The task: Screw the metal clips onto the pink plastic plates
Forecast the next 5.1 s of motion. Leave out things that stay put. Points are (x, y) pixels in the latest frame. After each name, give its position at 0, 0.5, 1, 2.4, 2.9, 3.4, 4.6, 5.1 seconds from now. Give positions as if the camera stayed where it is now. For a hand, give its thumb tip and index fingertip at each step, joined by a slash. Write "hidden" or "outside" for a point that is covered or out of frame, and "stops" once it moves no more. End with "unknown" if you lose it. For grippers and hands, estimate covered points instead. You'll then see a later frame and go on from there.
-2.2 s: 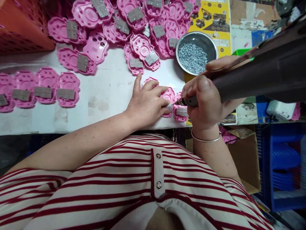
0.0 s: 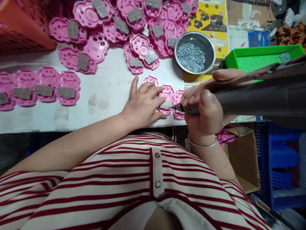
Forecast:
dark gray electric screwdriver: (249, 100) hidden hidden (303, 123) (262, 103) (234, 89) (300, 109) hidden
left hand: (166, 112)/(166, 102) (166, 112)/(166, 101) (167, 111)/(167, 101) (166, 113)/(165, 102) (167, 111)/(167, 102) (165, 108)/(165, 102) (166, 115)/(164, 104) (176, 119)/(176, 100)

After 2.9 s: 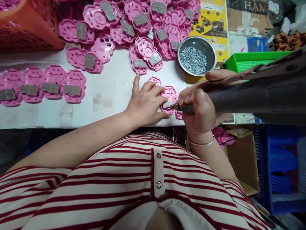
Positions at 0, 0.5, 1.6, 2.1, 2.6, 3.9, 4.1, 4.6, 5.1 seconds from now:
dark gray electric screwdriver: (261, 103) (235, 90) (295, 109) outside hidden (236, 81) (246, 86) (237, 81) (230, 78)
left hand: (169, 111)/(168, 102) (167, 108)/(167, 103) (168, 115)/(165, 105) (177, 119)/(178, 101) (176, 118)/(175, 116) (169, 110)/(171, 102) (169, 103)/(170, 103) (172, 110)/(170, 100) (170, 112)/(170, 102)

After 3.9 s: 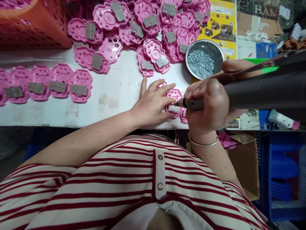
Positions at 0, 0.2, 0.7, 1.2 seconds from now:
dark gray electric screwdriver: (251, 93) (264, 100) (251, 93) (243, 87)
left hand: (174, 114)/(175, 105) (174, 107)/(174, 107) (176, 114)/(174, 103) (174, 115)/(175, 105)
right hand: (208, 81)/(221, 61) (226, 86)/(249, 64) unknown

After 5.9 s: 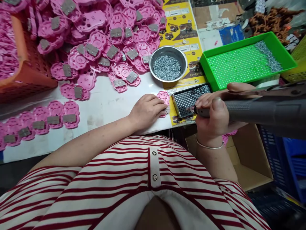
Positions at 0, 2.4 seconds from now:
dark gray electric screwdriver: (251, 110) (248, 120)
left hand: (166, 110)/(167, 106) (170, 118)/(169, 109)
right hand: (213, 98)/(230, 85) (218, 112)/(213, 119)

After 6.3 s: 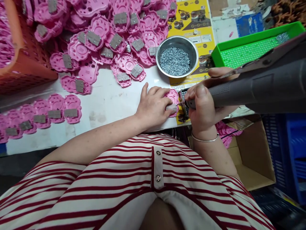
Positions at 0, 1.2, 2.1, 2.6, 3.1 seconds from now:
dark gray electric screwdriver: (244, 88) (258, 88) (251, 90) (246, 88) (255, 88)
right hand: (198, 89)/(212, 73) (203, 92)/(217, 66) (195, 95)/(209, 73) (188, 92)/(197, 80) (206, 94)/(221, 68)

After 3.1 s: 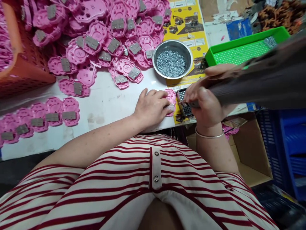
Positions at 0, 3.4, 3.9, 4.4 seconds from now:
dark gray electric screwdriver: (244, 86) (248, 109) (241, 110) (235, 110)
left hand: (171, 108)/(169, 106) (173, 114)/(173, 110) (171, 114)/(170, 114) (170, 113)/(167, 114)
right hand: (201, 93)/(213, 68) (206, 107)/(225, 84) unknown

